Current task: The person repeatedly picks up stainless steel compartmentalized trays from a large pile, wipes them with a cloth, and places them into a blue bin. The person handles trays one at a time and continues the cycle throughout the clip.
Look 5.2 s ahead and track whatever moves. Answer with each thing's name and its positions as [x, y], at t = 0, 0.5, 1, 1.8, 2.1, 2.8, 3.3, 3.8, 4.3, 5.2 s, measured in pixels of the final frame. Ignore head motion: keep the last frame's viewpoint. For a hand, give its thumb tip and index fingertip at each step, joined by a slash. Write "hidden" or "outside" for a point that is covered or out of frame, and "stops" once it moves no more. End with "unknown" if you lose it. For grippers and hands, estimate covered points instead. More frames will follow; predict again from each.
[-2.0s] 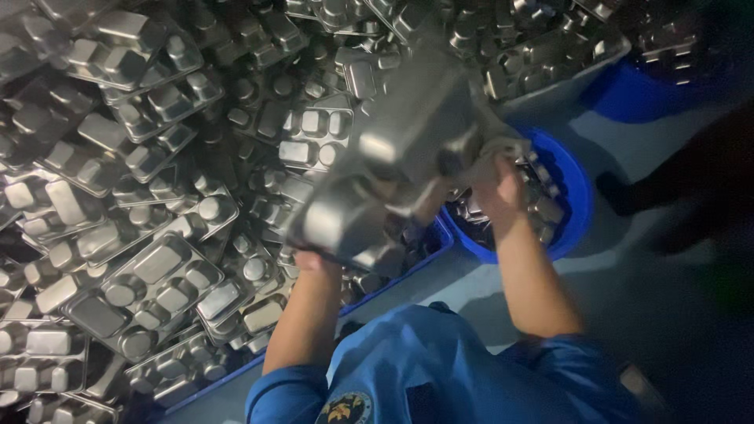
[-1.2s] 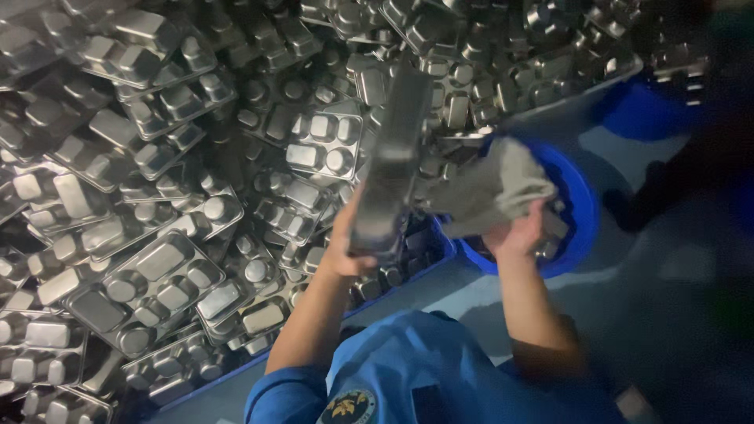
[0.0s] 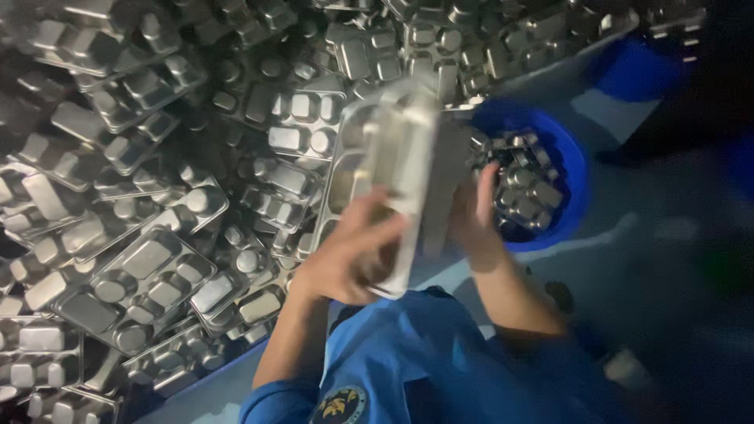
gray wiping cloth: [445, 194] [432, 231] [463, 133] [413, 203] [406, 193] [393, 175] [373, 207] [339, 239] [321, 254] [528, 296]
steel compartment tray: [377, 186] [411, 144] [369, 151] [384, 175] [379, 171] [365, 187] [365, 198] [340, 185] [300, 178] [561, 202]
left hand: [375, 298]/[399, 216] [338, 194]/[297, 160] [321, 212]/[317, 190] [341, 222]/[336, 197] [336, 220]/[334, 192] [327, 248]/[325, 205] [343, 241]/[332, 204] [308, 223]/[309, 192] [241, 261]/[235, 215] [432, 224]/[456, 219]
right hand: [442, 190]/[433, 184] [441, 194]/[455, 177] [432, 161]/[465, 135] [418, 179]/[420, 172] [410, 189]/[417, 167] [375, 187]/[390, 155] [363, 202]/[380, 182] [322, 260]/[326, 238] [317, 238]/[307, 227] [521, 279]/[532, 263]

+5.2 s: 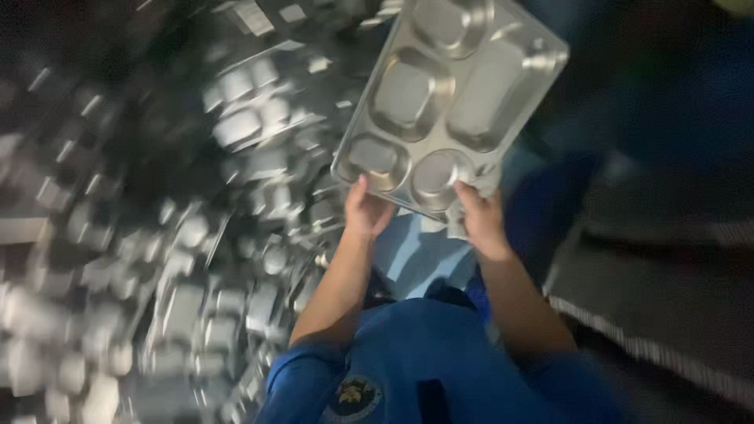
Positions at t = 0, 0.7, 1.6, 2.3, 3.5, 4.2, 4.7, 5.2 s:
gray wiping cloth: [469, 198] [709, 268] [617, 290] [479, 196] [362, 135] [404, 141] [428, 94] [430, 61]
steel compartment tray: [448, 100] [736, 178] outside hidden hidden hidden hidden hidden
steel compartment tray: [250, 106] [250, 106] [250, 106] [250, 106] [283, 81] [337, 90] [381, 66] [403, 49]
left hand: [357, 181]/[378, 165] [616, 155]/[588, 150] [614, 266]/[631, 250] [470, 179]/[472, 174] [327, 115]/[297, 109] [322, 153]/[325, 139] [449, 105]/[399, 56] [453, 135]/[405, 40]
right hand: [455, 187]/[460, 168] [711, 259]/[706, 256] [647, 319]/[645, 307] [504, 175]/[499, 169] [371, 135]/[367, 138] [404, 101]/[397, 99] [428, 75]/[401, 80] [449, 50]/[419, 44]

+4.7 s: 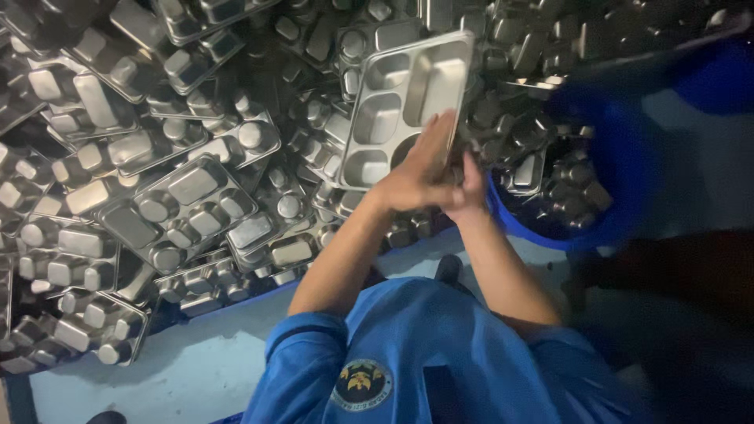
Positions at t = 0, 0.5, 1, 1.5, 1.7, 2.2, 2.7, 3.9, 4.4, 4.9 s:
gray wiping cloth: [457, 165] [462, 139] [399, 171] [403, 173] [407, 205] [410, 218] [440, 152] [577, 108] [510, 136] [449, 193]
steel compartment tray: [406, 112] [425, 113] [395, 205] [409, 143] [392, 126] [375, 130] [388, 129] [495, 171] [432, 168] [399, 136]
left hand: [451, 192]/[442, 113] [425, 225]/[438, 105] [360, 183]/[392, 150] [382, 214]/[389, 120] [388, 198]/[367, 98] [354, 180]/[337, 90] [320, 190]/[344, 137] [428, 267]/[447, 167] [393, 258]/[422, 157] [358, 192]/[367, 102]
right hand: [468, 148]/[443, 133] [484, 143]/[466, 116] [401, 203]/[396, 160] [391, 230]/[409, 165] [395, 224]/[405, 185] [398, 229]/[409, 183] [442, 168]/[436, 155] [601, 150]/[568, 108] [544, 103]/[506, 100] [450, 167]/[426, 159]

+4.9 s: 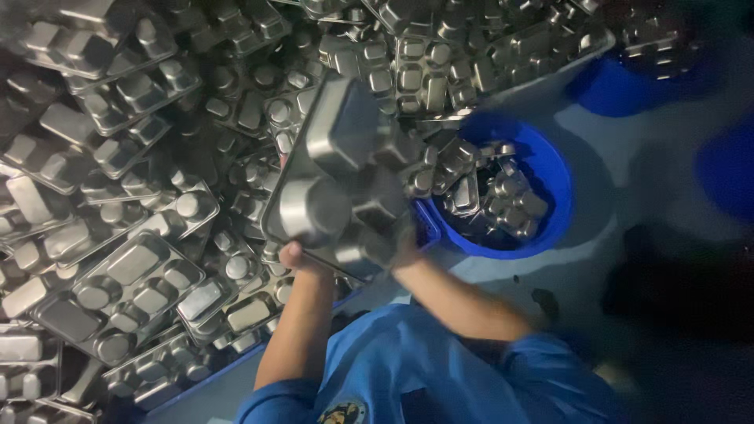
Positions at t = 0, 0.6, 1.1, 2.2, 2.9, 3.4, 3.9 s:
gray wiping cloth: [403, 224] [415, 227] [415, 239] [472, 183] [448, 163] [441, 181] [357, 272]
steel compartment tray: [342, 179] [376, 158] [352, 188] [368, 168] [390, 212] [406, 195] [379, 229]
left hand: [302, 237]/[304, 155] [385, 265]/[354, 172] [391, 268]/[406, 207] [325, 224]/[338, 207] [354, 253]/[359, 215] [383, 257]/[376, 214] [356, 254]/[348, 227]
right hand: [399, 199]/[377, 195] [413, 181]/[392, 175] [407, 201]/[395, 196] [455, 185]/[455, 180] [417, 188]/[434, 172] [409, 209]/[423, 184] [355, 260]/[346, 258]

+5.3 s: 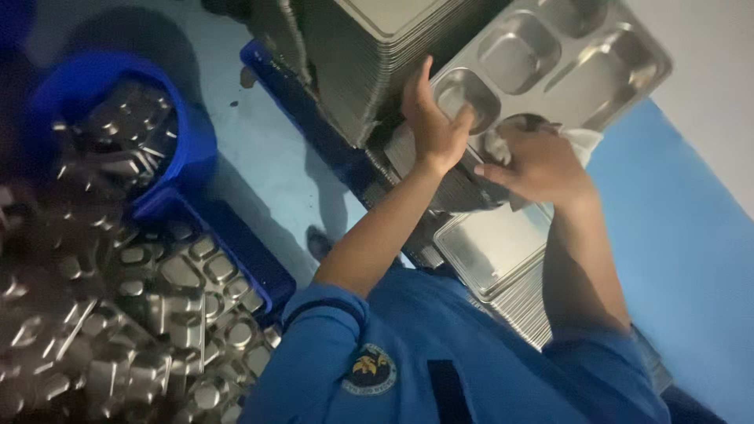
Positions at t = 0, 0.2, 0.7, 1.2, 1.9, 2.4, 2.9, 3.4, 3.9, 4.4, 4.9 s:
gray wiping cloth: [548, 151] [548, 186] [365, 273] [262, 177] [176, 113] [162, 80] [166, 4] [141, 58] [103, 68] [132, 51] [160, 140]
steel compartment tray: [544, 77] [562, 107] [624, 323] hidden hidden hidden hidden hidden hidden hidden hidden
steel compartment tray: outside outside outside outside outside outside outside [24, 15] [13, 11] outside outside
left hand: [473, 102]/[429, 59] [481, 138]/[446, 87] [356, 281]/[359, 254] [292, 195]/[270, 165] [117, 108]/[56, 104] [100, 111]/[53, 98] [67, 102]/[40, 102] [185, 108]/[165, 76] [101, 106]/[123, 71] [114, 64]/[22, 19] [84, 139]/[77, 126]
right hand: [481, 170]/[505, 142] [509, 193]/[527, 158] [388, 267]/[395, 267] [301, 162]/[293, 169] [181, 91]/[178, 95] [160, 57]/[157, 65] outside [131, 57]/[130, 54] [192, 102]/[97, 75] [101, 40]/[66, 13] [204, 151]/[137, 131]

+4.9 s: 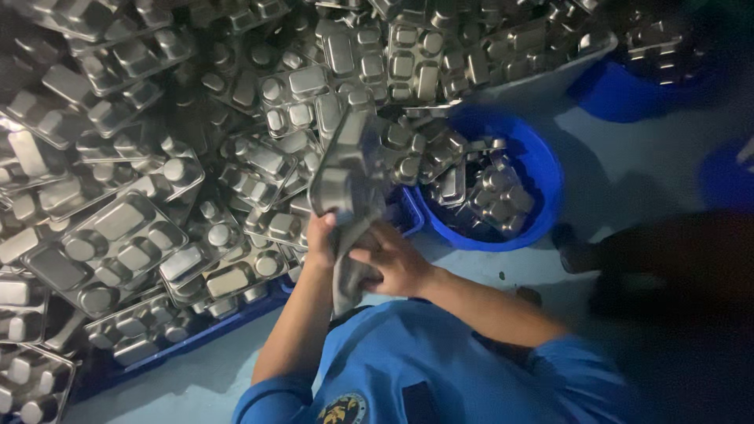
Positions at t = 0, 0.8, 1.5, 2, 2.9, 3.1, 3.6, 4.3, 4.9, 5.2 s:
gray wiping cloth: [356, 259] [371, 196] [432, 147] [451, 205] [429, 172] [428, 177] [424, 132] [409, 173] [369, 194] [377, 205]
steel compartment tray: [349, 177] [339, 152] [350, 180] [371, 198] [395, 185] [390, 188] [389, 206] [362, 192] [325, 183] [314, 180]
left hand: [328, 215]/[335, 189] [320, 238]/[320, 173] [298, 239]/[317, 179] [300, 236]/[324, 198] [399, 279]/[411, 203] [400, 279]/[412, 203] [364, 283]/[385, 205] [373, 282]/[381, 200] [336, 237]/[324, 190] [294, 241]/[293, 198]
right hand: [366, 287]/[353, 249] [371, 221]/[374, 164] [411, 181]/[439, 132] [454, 173]/[452, 146] [443, 189]/[428, 157] [437, 190]/[427, 160] [441, 125]/[432, 106] [409, 129]/[395, 120] [369, 198]/[364, 177] [389, 192]/[387, 175]

